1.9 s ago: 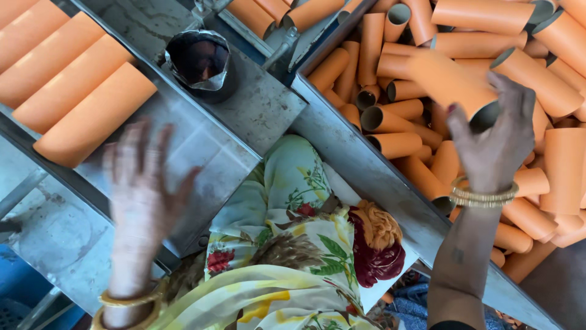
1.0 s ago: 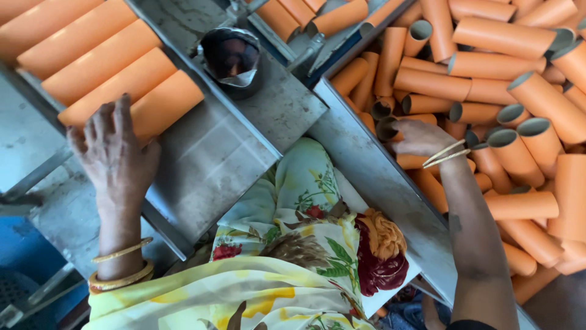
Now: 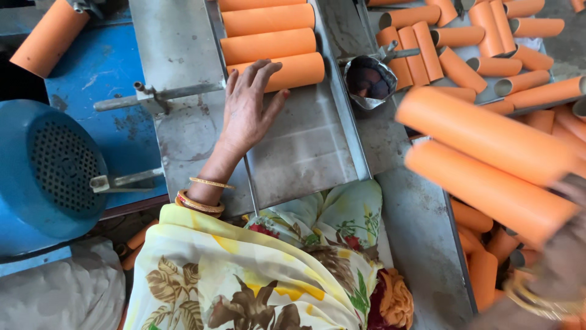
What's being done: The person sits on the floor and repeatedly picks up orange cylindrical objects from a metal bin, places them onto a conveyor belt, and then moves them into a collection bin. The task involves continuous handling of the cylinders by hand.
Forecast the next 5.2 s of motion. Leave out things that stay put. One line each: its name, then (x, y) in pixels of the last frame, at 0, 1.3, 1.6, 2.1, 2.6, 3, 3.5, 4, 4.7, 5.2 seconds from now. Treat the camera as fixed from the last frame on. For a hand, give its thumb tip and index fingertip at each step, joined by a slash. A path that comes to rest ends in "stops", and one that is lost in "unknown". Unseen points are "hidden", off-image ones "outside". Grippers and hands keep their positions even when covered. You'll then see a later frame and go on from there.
orange cardboard tube: (277, 72) outside stops
orange cardboard tube: (485, 136) (277, 82) (272, 71) (269, 71) (269, 69) (269, 69) (265, 6) stops
orange cardboard tube: (490, 192) (291, 111) (292, 98) (286, 98) (286, 96) (286, 96) (266, 57) (278, 26) stops
orange cardboard tube: hidden hidden hidden hidden hidden hidden (585, 158) (302, 91) (269, 76) (266, 60)
orange cardboard tube: hidden hidden hidden hidden hidden (446, 147) (548, 158) (312, 125) (285, 103) (278, 87)
left hand: (286, 95)/(276, 65) (289, 127)/(277, 82) (281, 116)/(272, 77) (281, 117)/(271, 80) (281, 117)/(271, 81) (281, 116)/(272, 80) (278, 109)/(265, 73) (289, 115)/(279, 75) (280, 125)/(271, 77) (283, 121)/(275, 75)
right hand: (516, 191)/(518, 179) (345, 111)/(334, 87) (442, 137)/(442, 114) (428, 173)/(427, 153) (403, 164)/(403, 157) (438, 169)/(444, 162) (562, 190)/(573, 181) (341, 118)/(340, 101) (425, 149)/(431, 129) (433, 230)/(435, 213)

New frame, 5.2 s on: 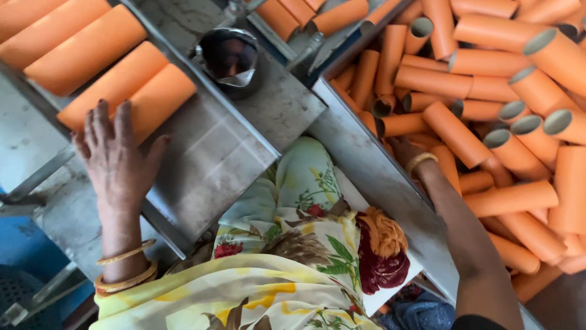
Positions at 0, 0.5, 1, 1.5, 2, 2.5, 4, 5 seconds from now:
orange cardboard tube: (113, 87) (84, 58) (84, 58) (84, 58) (84, 58) (84, 58) (84, 58) hidden
orange cardboard tube: (151, 105) (130, 95) (105, 77) stops
orange cardboard tube: (403, 125) (402, 125) (445, 97) (253, 122) (137, 97) (111, 90) (50, 38) (50, 38)
orange cardboard tube: hidden hidden hidden hidden hidden hidden (117, 93) (71, 52)
orange cardboard tube: hidden hidden hidden (457, 122) (417, 116) (426, 126) (153, 111) (128, 93)
left hand: (167, 142)/(124, 102) (163, 139)/(125, 108) (230, 157)/(204, 109) (239, 155)/(229, 104) (144, 133)/(112, 100) (140, 126)/(98, 95) (164, 138)/(126, 100) (158, 131)/(113, 94)
right hand: (388, 153)/(384, 136) (383, 145)/(385, 141) (443, 118)/(464, 118) (366, 119)/(371, 92) (420, 105)/(447, 80) (440, 131)/(461, 121) (351, 80)/(349, 61) (422, 84)/(416, 69)

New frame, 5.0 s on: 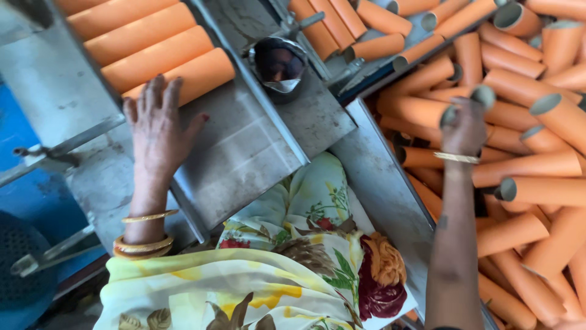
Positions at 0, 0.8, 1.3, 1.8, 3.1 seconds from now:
orange cardboard tube: (183, 81) (157, 54) stops
orange cardboard tube: (455, 95) (354, 62) (210, 101) (193, 100) (170, 58)
orange cardboard tube: (417, 111) (325, 115) (226, 131) (214, 128) (193, 81)
left hand: (204, 119)/(175, 79) (219, 142)/(183, 90) (229, 169)/(204, 104) (217, 155)/(193, 98) (203, 129)/(178, 90)
right hand: (453, 120)/(451, 105) (394, 102)/(396, 102) (251, 99)/(240, 67) (236, 112)/(231, 91) (508, 164)/(551, 160)

